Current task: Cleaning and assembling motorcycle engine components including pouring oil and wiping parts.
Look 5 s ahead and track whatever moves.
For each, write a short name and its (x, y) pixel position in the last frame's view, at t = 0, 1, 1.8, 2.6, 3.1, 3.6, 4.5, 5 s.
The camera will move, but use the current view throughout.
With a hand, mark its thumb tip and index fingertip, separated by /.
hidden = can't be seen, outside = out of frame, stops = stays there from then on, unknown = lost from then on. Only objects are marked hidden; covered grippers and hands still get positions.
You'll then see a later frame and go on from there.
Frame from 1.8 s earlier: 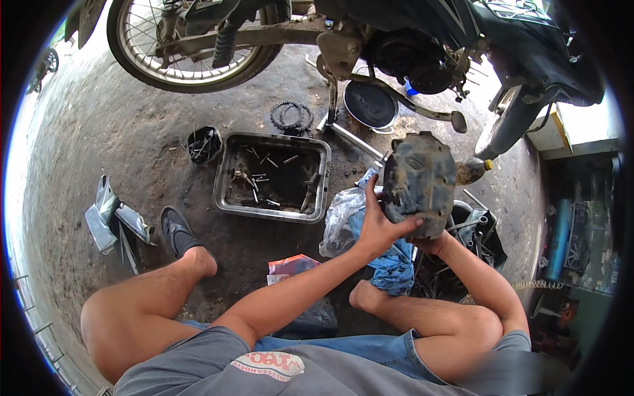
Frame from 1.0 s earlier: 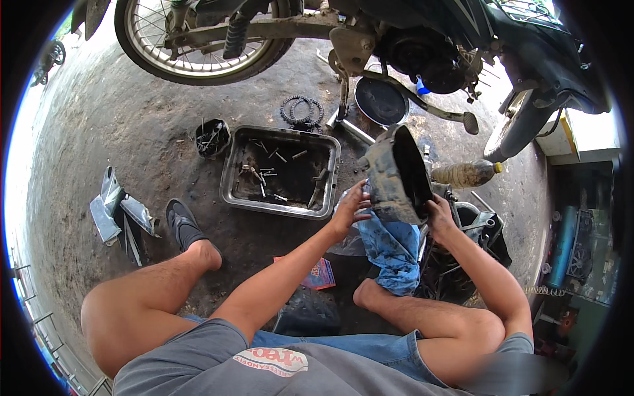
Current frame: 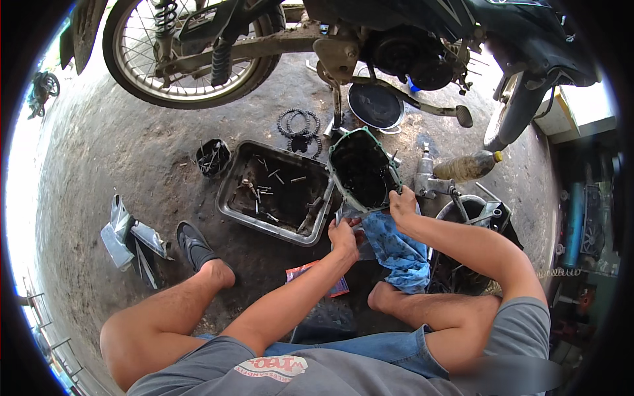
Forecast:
blue rag: (398, 252) (400, 244) (421, 242) (437, 251) (437, 251) (437, 251) (437, 251) hidden
left hand: (347, 220)/(340, 217) (399, 263)/(409, 238) (435, 224)/(437, 220) unknown
right hand: (392, 195)/(396, 193) (410, 200)/(416, 198) (436, 207)/(435, 208) (419, 160)/(422, 159) (413, 139)/(413, 144) (440, 117)/(433, 116) (442, 86)/(441, 84) (424, 71)/(419, 63)

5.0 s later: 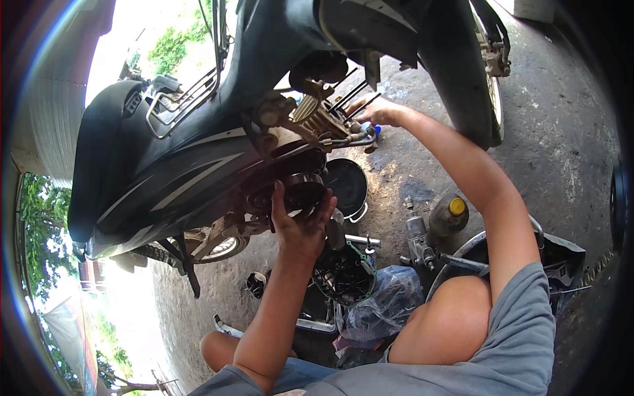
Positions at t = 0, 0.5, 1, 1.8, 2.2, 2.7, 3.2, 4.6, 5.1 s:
left hand: (276, 185)/(304, 186) (270, 189)/(308, 186) (279, 185)/(307, 181) (278, 186)/(308, 184) (269, 190)/(302, 179) (274, 185)/(291, 181) (294, 249)/(311, 245) (283, 261)/(278, 251) (323, 299)/(322, 290)
right hand: (353, 123)/(347, 114) (366, 99)/(365, 97) (384, 79)/(372, 82) (355, 80)/(358, 85) (352, 82)/(356, 85) (356, 89)/(358, 90) (359, 81)/(362, 84) (413, 118)/(427, 104) (460, 317)/(464, 291)

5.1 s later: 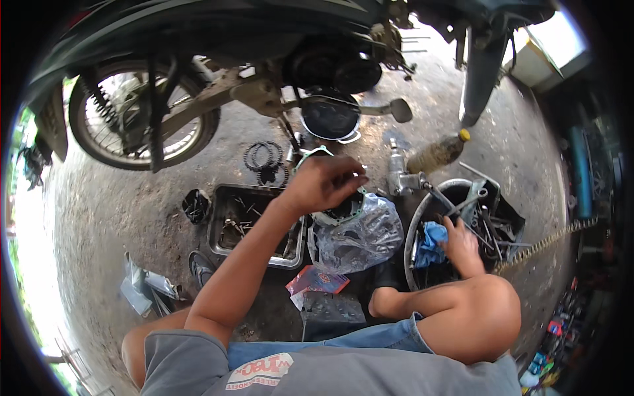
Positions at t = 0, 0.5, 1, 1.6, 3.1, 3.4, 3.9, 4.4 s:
blue rag: (432, 245) (432, 250) (401, 244) (406, 247) (430, 240) (430, 240) (438, 246) (438, 246)
left hand: (361, 182)/(360, 172) (406, 232)/(405, 210) (403, 222)/(402, 218) (409, 238)/(408, 231) (314, 93)/(307, 94) (313, 92)/(307, 94) (307, 87)/(301, 85) (307, 87)/(299, 85)
right hand: (442, 244)/(446, 220) (445, 226)/(445, 229) (407, 207)/(411, 198) (426, 200)/(423, 217) (424, 221)/(430, 214) (424, 219)/(431, 212) (423, 212)/(429, 205) (334, 110)/(330, 120)

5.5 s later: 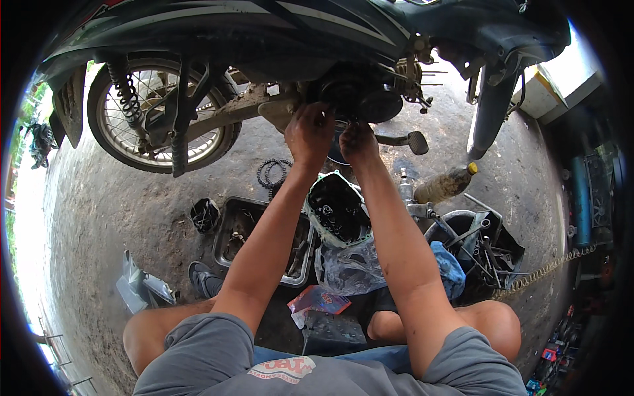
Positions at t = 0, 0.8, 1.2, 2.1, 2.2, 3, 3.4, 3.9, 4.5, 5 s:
dirty plastic bottle with yellow cap: (444, 185) (444, 185) (444, 183) (465, 174) (453, 185) (396, 198) (394, 195) (391, 196) (392, 196) (386, 199)
small dark metal engine part: (334, 119) (316, 182) (311, 181) (326, 169) (329, 166) (341, 176) (340, 176) (340, 177) (337, 176) (328, 174)
left hand: (331, 112)/(323, 108) (309, 189)/(310, 185) (305, 191)/(305, 189) (325, 170)/(321, 165) (330, 167)/(325, 162) (337, 177)/(335, 171) (335, 176)/(332, 169) (334, 176)/(332, 169) (331, 176)/(329, 170) (328, 177)/(325, 171)
right hand: (360, 116)/(357, 118) (467, 173)/(481, 165) (443, 191)/(460, 175) (473, 148)/(478, 131) (455, 155)/(459, 141) (374, 173)/(407, 160) (372, 167)/(403, 159) (368, 166)/(397, 164) (367, 166)/(396, 165) (362, 170)/(394, 166)

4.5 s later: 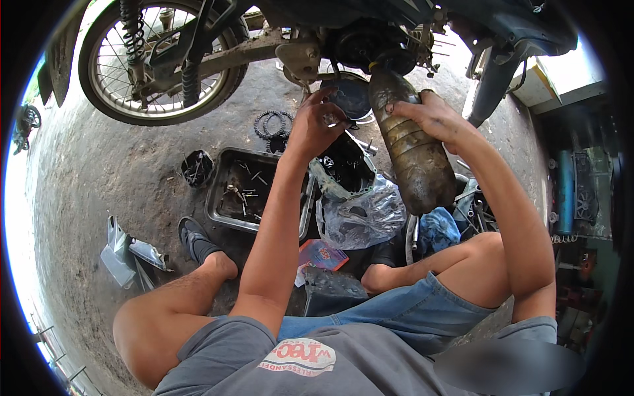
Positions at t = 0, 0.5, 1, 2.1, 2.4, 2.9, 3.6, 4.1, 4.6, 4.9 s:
dirty plastic bottle with yellow cap: (411, 142) (407, 143) (381, 199) (379, 197) (380, 196) (375, 199) (367, 197) (368, 199) (367, 198) (370, 194)
small dark metal engine part: (349, 124) (341, 120) (292, 137) (304, 141) (304, 143) (293, 148) (291, 150) stops
left hand: (343, 123)/(342, 117) (341, 123)/(338, 117) (289, 144)/(287, 142) (301, 150)/(300, 147) (303, 152)/(301, 149) (292, 156)/(291, 154) stops
right hand: (390, 110)/(410, 116) (385, 113)/(408, 117) (351, 190)/(380, 160) (345, 186)/(377, 166) (345, 186)/(377, 168) (341, 190)/(371, 171) (333, 191)/(364, 172) (332, 194)/(365, 175) (332, 192)/(364, 173) (339, 193)/(360, 162)

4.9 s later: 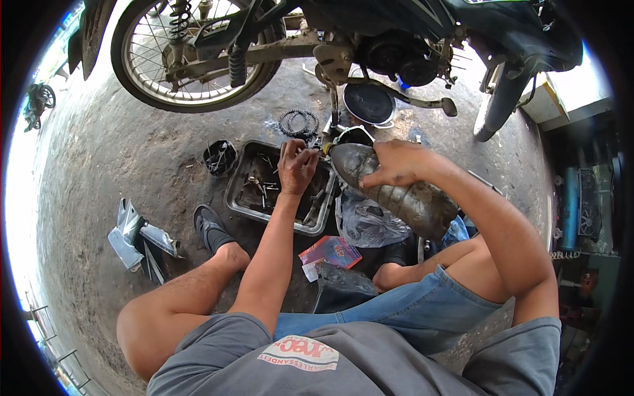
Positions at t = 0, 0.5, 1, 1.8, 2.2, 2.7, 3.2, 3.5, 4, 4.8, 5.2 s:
blue rag: (455, 232) (455, 232) (455, 232) (455, 232) (455, 232) (455, 232) (458, 236) (535, 196) (464, 169) (434, 217) (441, 214)
dirty plastic bottle with yellow cap: (392, 189) (450, 165) (528, 131) (467, 134) (472, 139) (498, 154) stops
small dark metal engine part: (314, 145) (308, 140) (307, 145) (341, 127) (351, 131) (308, 134) (351, 123) (362, 126) (414, 154) (416, 165) (417, 173)
left hand: (316, 154)/(315, 152) (304, 141)/(302, 138) (302, 146)/(298, 141) (324, 136)/(328, 129) (339, 140)/(345, 135) (301, 134)/(297, 131) (340, 130)/(341, 124) (351, 129)/(358, 122) (399, 154)/(411, 146) (413, 171)/(413, 161) (413, 174)/(415, 163)
right hand: (365, 185)/(384, 160) (434, 164)/(450, 133) (514, 123)/(519, 114) (443, 142)/(468, 139) (448, 139)/(478, 138) (469, 206)/(477, 199) (461, 235)/(469, 216) (559, 188)/(558, 177) (449, 158)/(449, 130) (430, 175)/(433, 163) (434, 186)/(440, 169)

